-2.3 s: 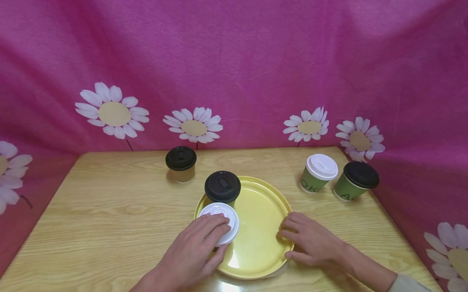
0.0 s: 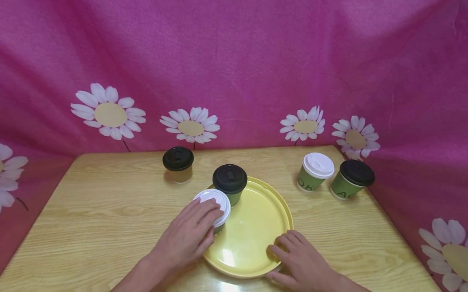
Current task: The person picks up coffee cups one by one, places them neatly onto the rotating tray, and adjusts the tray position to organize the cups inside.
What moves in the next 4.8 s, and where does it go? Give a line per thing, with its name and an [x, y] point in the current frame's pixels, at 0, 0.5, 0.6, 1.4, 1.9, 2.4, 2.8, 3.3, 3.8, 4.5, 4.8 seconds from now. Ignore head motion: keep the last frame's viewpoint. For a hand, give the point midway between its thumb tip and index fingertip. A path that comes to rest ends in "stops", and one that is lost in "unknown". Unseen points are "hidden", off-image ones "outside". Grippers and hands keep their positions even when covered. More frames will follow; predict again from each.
brown cup with black lid: [178, 165] [178, 165] [178, 165] [178, 165] [178, 164] [178, 163] [175, 167] [166, 175] [159, 196] [168, 220] [175, 223]
left hand: [221, 216] [183, 184] [176, 180] [172, 168] [180, 164] [182, 162] [180, 165] [171, 174] [164, 193] [172, 216] [179, 221]

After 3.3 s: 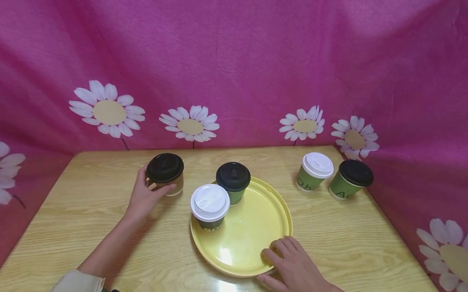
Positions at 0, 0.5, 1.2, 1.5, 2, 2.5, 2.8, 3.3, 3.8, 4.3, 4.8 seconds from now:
brown cup with black lid: [166, 174] [159, 194] [169, 218] [175, 221] [196, 232] [219, 239] [225, 239] [232, 240] stops
left hand: [170, 173] [163, 191] [172, 215] [179, 219] [198, 231] [220, 238] [227, 238] [233, 240] [232, 239] stops

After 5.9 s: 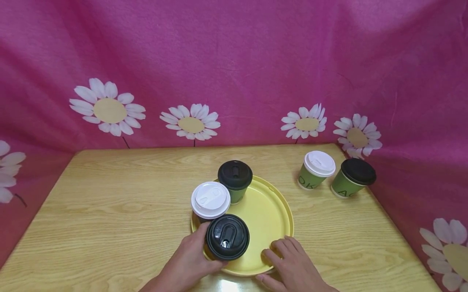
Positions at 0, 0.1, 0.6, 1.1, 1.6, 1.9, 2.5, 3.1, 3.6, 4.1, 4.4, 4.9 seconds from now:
green cup with black lid: [235, 181] [235, 181] [235, 181] [235, 181] [237, 180] [237, 180] [238, 181] [238, 181] [239, 181] [240, 180] [242, 181] [246, 181]
dark cup with white lid: [211, 204] [211, 204] [211, 204] [211, 204] [211, 201] [211, 200] [212, 200] [212, 200] [211, 199] [212, 197] [213, 195] [215, 192]
brown cup with black lid: [227, 238] [228, 238] [228, 238] [228, 237] [227, 236] [226, 235] [225, 234] [224, 234] [224, 234] [222, 233] [221, 230] [218, 227]
left hand: [227, 239] [227, 239] [209, 239] [233, 241] [239, 244] [238, 243] [236, 242] [236, 241] [235, 240] [233, 239] [232, 237] [228, 233]
right hand: [262, 263] [263, 263] [263, 263] [262, 263] [260, 264] [260, 264] [262, 258] [274, 222] [273, 225] [274, 229] [274, 233] [274, 240]

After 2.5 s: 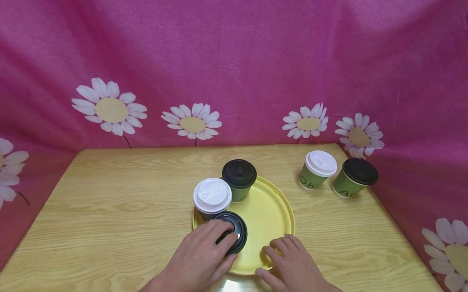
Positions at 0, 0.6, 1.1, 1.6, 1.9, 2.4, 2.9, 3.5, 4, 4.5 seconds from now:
green cup with black lid: [239, 180] [239, 180] [240, 180] [242, 180] [244, 180] [247, 180] [251, 181] [254, 182] stops
dark cup with white lid: [213, 200] [213, 200] [213, 199] [213, 196] [214, 194] [216, 191] [218, 189] [221, 186] stops
brown cup with black lid: [226, 234] [226, 234] [225, 234] [224, 232] [222, 230] [219, 226] [217, 223] [215, 219] stops
left hand: [238, 241] [237, 240] [236, 240] [235, 238] [233, 236] [229, 232] [227, 229] [225, 225] [226, 224] [248, 257]
right hand: [264, 257] [275, 222] [275, 225] [275, 229] [275, 232] [275, 239] [273, 248] [269, 252] [268, 255] [267, 256]

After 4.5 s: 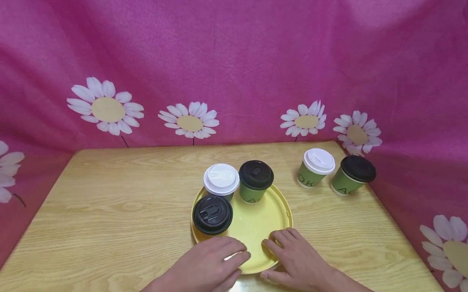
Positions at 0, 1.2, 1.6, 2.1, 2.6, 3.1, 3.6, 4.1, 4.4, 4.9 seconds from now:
left hand: [246, 256] [241, 265] [240, 269] stops
right hand: [265, 255] [264, 255] [272, 227] [305, 194] [319, 183] [319, 178] [317, 172] [315, 168] stops

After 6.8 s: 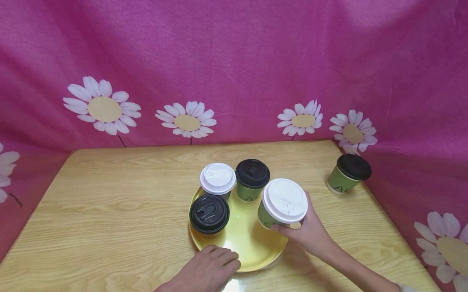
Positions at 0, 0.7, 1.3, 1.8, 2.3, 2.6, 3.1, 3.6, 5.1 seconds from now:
green cup with white lid: [282, 204] [261, 223] [253, 229] [252, 230] [250, 232] [249, 234] [245, 237] stops
left hand: [237, 266] [238, 265] [236, 262] [236, 261] [240, 260] [241, 248] [250, 245] stops
right hand: [282, 203] [262, 223] [255, 228] [253, 229] [251, 230] [250, 232] [245, 235] [245, 236] [279, 195]

